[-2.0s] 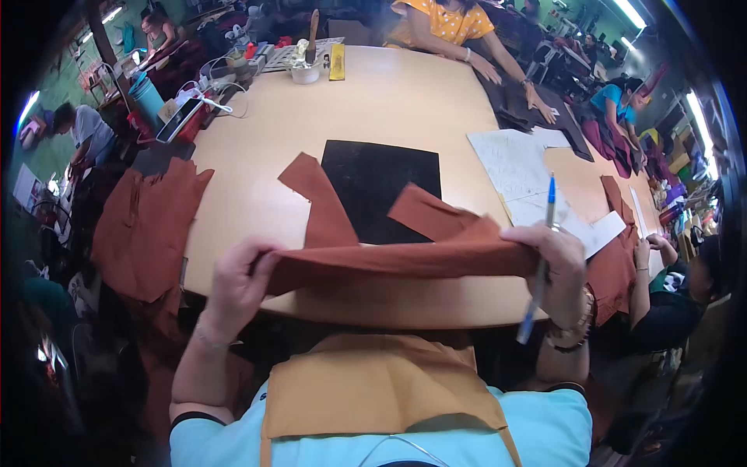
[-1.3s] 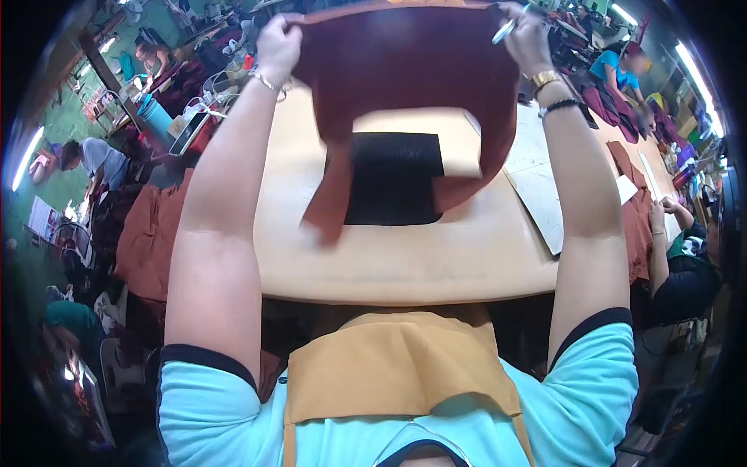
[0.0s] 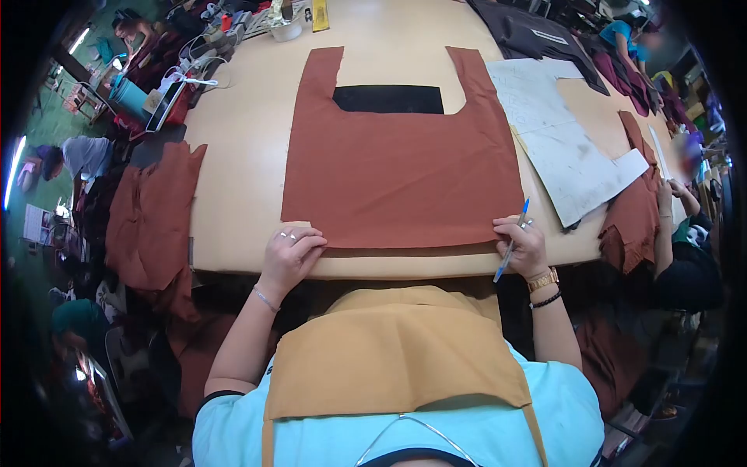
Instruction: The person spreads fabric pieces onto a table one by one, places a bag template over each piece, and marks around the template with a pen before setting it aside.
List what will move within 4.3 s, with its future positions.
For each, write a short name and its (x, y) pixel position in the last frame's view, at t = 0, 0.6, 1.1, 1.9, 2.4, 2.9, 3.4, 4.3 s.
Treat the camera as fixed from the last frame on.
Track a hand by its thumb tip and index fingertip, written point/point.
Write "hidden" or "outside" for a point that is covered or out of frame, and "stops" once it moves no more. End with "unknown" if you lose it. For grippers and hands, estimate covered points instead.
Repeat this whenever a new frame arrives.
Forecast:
rust-brown bag-shaped fabric piece: (399, 175) (402, 180) (402, 254) stops
pale grey bag template: (551, 142) (559, 141) (583, 137) (461, 100) (403, 178) (408, 177) (410, 175) (417, 182)
blue ballpoint pen: (511, 241) (599, 205) (615, 190) (675, 115) (531, 184) (528, 180) stops
left hand: (321, 245)/(320, 242) (326, 252)/(321, 248) (328, 255)/(318, 251) (332, 145)/(359, 139) (298, 204)/(292, 194) (299, 198)/(288, 183) stops
right hand: (500, 238)/(501, 231) (593, 193)/(607, 197) (634, 161)/(636, 156) (630, 59)/(603, 36) (508, 176)/(518, 160) (504, 176)/(517, 162) (504, 174)/(516, 164) (513, 174)/(517, 166)

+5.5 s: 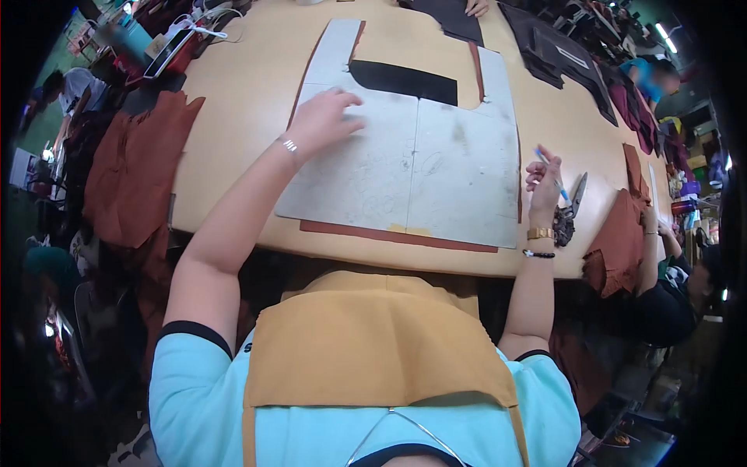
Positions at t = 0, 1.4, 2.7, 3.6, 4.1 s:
blue ballpoint pen: (553, 176) (452, 100) (376, 63) (521, 111) (514, 107)
left hand: (356, 127)/(354, 105) (374, 129)/(362, 104) (379, 129)/(354, 88) (377, 126)/(359, 93) (378, 128)/(360, 94)
right hand: (552, 155)/(535, 149) (430, 97)/(432, 99) (355, 69)/(359, 69) (500, 100)/(499, 102) (495, 104)/(496, 105)

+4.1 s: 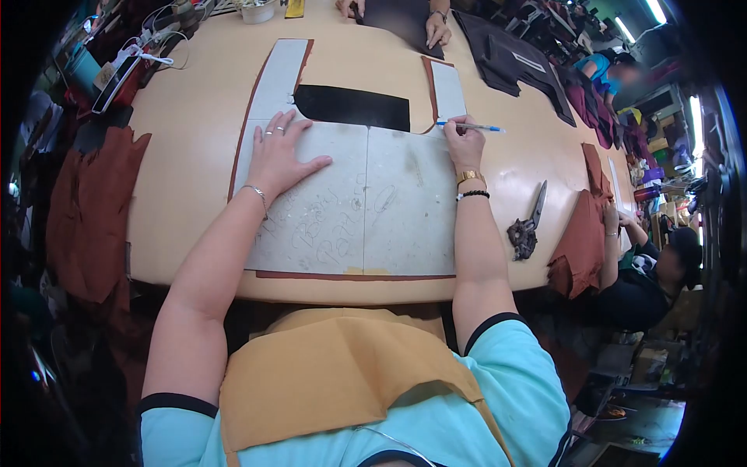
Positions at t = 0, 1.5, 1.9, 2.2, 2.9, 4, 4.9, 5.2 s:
rust-brown bag-shaped fabric piece: (354, 277) (354, 277) (349, 189) (214, 218) (173, 382) (146, 400) stops
rust-brown bag-shaped fabric piece: (93, 216) (93, 216) (93, 216) (93, 216) (93, 216) (91, 212) (284, 190) (281, 200)
pale grey bag template: (365, 196) (456, 180) (500, 172) (506, 175) stops
blue ballpoint pen: (469, 125) (571, 255) (551, 227) (446, 216) (448, 214) (449, 215) (377, 257) (379, 240)
left hand: (327, 161)/(306, 125) (254, 176)/(226, 155) (249, 158)/(240, 156) (109, 158)/(119, 161) (142, 443)/(146, 442) (115, 151)/(123, 152) (319, 239)/(312, 238) (327, 269)/(316, 253)
right hand: (449, 123)/(451, 124) (558, 219)/(559, 208) (538, 209)/(566, 205) (430, 212)/(443, 183) (428, 211)/(437, 186) (431, 216)/(444, 188) (356, 262)/(363, 227) (372, 231)/(359, 221)

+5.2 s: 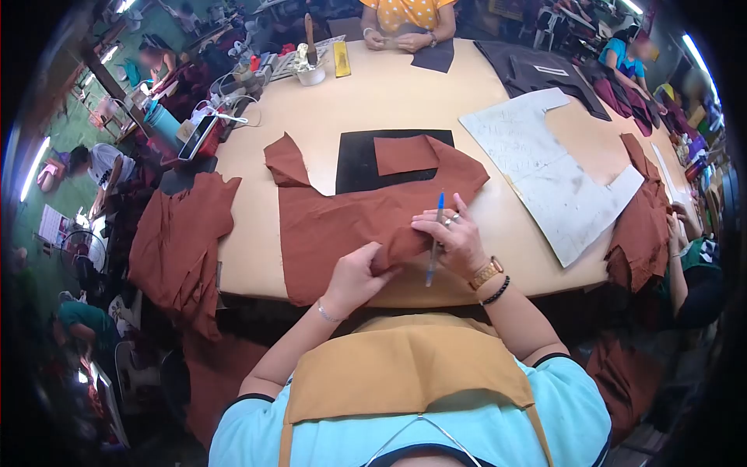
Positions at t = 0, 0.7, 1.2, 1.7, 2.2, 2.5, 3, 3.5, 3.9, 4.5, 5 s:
rust-brown bag-shaped fabric piece: (356, 222) (405, 279) (413, 29) (415, 186) (413, 222) (414, 224) (413, 227) (417, 295) stops
pale grey bag template: (549, 175) (549, 175) (549, 175) (549, 175) (555, 179) (556, 175) (600, 136) (559, 101) (430, 174) (417, 222) (418, 221)
blue ballpoint pen: (435, 239) (583, 210) (568, 47) (517, 233) (598, 246) hidden hidden hidden (588, 180) (535, 229) (532, 225)
left hand: (395, 269)/(386, 256) (262, 263)/(262, 255) (298, 21)/(298, 10) (344, 236)/(348, 230) (338, 283)/(338, 280) (339, 285)/(337, 284) (345, 289)/(339, 287) (343, 219)/(351, 214) (331, 199)/(332, 187) (326, 232)/(309, 214) (322, 232)/(308, 215)
right hand: (430, 234)/(417, 224) (539, 206)/(541, 202) (547, 27)/(543, 16) (512, 231)/(505, 220) (584, 235)/(602, 225) (600, 221)/(605, 217) (655, 156)/(655, 148) (640, 90)/(621, 76) (556, 156)/(544, 142) (512, 225)/(521, 211) (514, 223)/(521, 211)

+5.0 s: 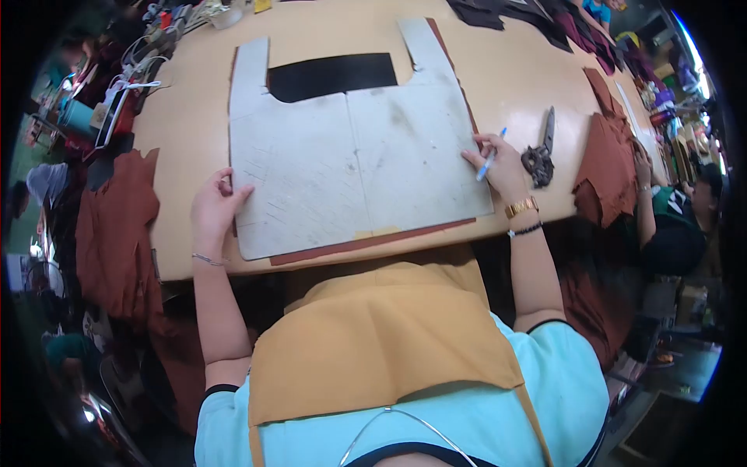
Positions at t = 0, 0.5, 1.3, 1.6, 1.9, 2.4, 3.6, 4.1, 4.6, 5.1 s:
blue ballpoint pen: (491, 154) (504, 161) (509, 164) (533, 168) (523, 155) (465, 107) (379, 76) (296, 76) (300, 76) (410, 63)
left hand: (248, 188)/(230, 173) (238, 183)/(230, 171) (239, 178)/(232, 167) (287, 130)/(280, 112) (330, 121)/(325, 92) (331, 126)/(327, 99) (320, 131)/(293, 109) (322, 131)/(284, 103) (322, 131)/(283, 103) (312, 126)/(309, 117)
right hand: (470, 152)/(477, 138) (480, 148)/(486, 138) (491, 142)/(491, 136) (524, 134)/(505, 131) (531, 136)/(504, 130) (440, 101)/(437, 95) (353, 78)/(354, 78) (276, 89)/(281, 86) (277, 90)/(280, 87) (386, 62)/(384, 62)

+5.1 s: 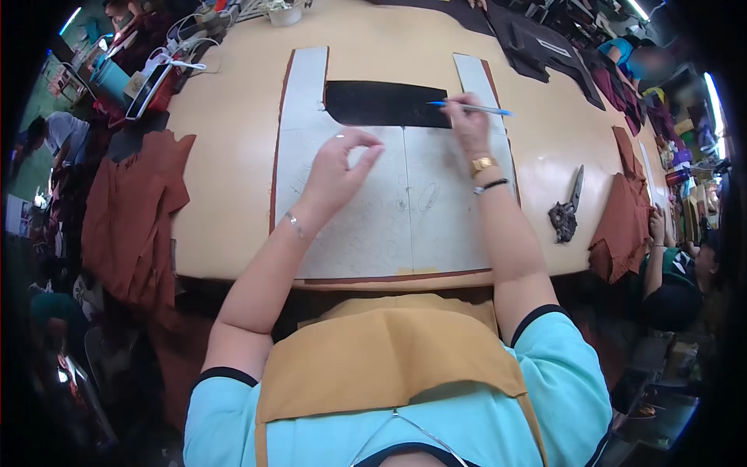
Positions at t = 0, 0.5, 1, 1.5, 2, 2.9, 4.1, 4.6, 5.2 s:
rust-brown bag-shaped fabric piece: (391, 278) (391, 278) (391, 278) (391, 278) (391, 278) (391, 278) (391, 278) (391, 278) (252, 222)
pale grey bag template: (403, 193) (403, 193) (403, 193) (404, 202) (400, 217) (392, 215) (410, 222) (529, 135) (539, 162)
blue ballpoint pen: (469, 107) (502, 123) (502, 123) (522, 139) (418, 104) (357, 94) (551, 218) (620, 236) (513, 188)
left hand: (378, 156)/(375, 146) outside outside/(553, 441) (377, 168)/(362, 131) (371, 167)/(343, 131) (374, 164)/(336, 122) (326, 210)/(286, 167) (304, 190)/(271, 169) (152, 192)/(161, 187)
right hand: (447, 102)/(444, 101) (483, 118)/(482, 118) (483, 117)/(483, 117) (507, 127)/(505, 124) (391, 105)/(391, 106) (333, 103)/(337, 102) (526, 198)/(521, 191) (613, 198)/(613, 188) (500, 181)/(515, 156)

